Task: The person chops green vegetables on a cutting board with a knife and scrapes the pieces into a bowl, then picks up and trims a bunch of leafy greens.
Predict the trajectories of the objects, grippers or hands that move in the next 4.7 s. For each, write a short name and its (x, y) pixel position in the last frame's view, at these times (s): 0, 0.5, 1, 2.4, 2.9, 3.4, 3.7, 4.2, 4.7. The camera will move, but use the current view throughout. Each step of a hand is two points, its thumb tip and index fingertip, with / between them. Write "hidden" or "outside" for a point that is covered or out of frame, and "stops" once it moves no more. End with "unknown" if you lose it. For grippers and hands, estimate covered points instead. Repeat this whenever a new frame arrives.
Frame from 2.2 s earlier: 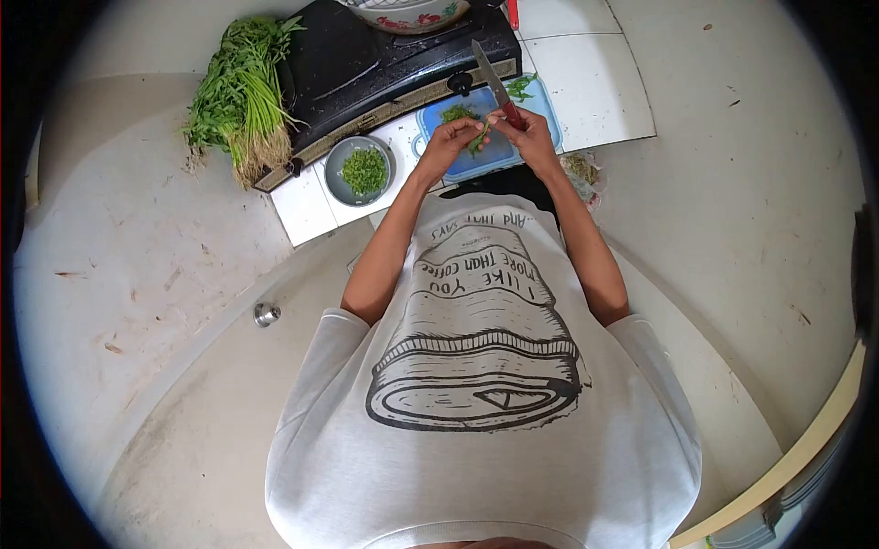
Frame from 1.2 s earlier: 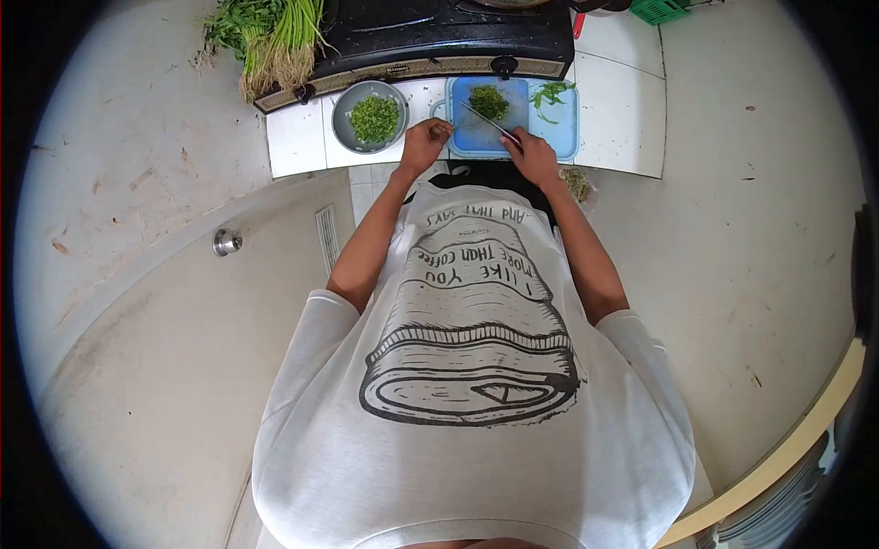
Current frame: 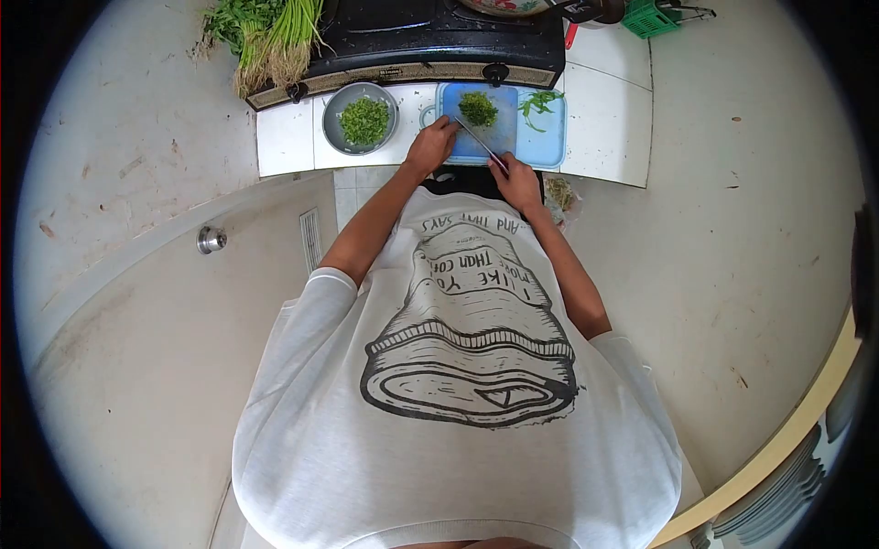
small bunch of green sprigs: (456, 129) (459, 134) (456, 152) stops
right hand: (490, 163)/(502, 165) (483, 168)/(497, 172) (476, 157)/(489, 160) stops

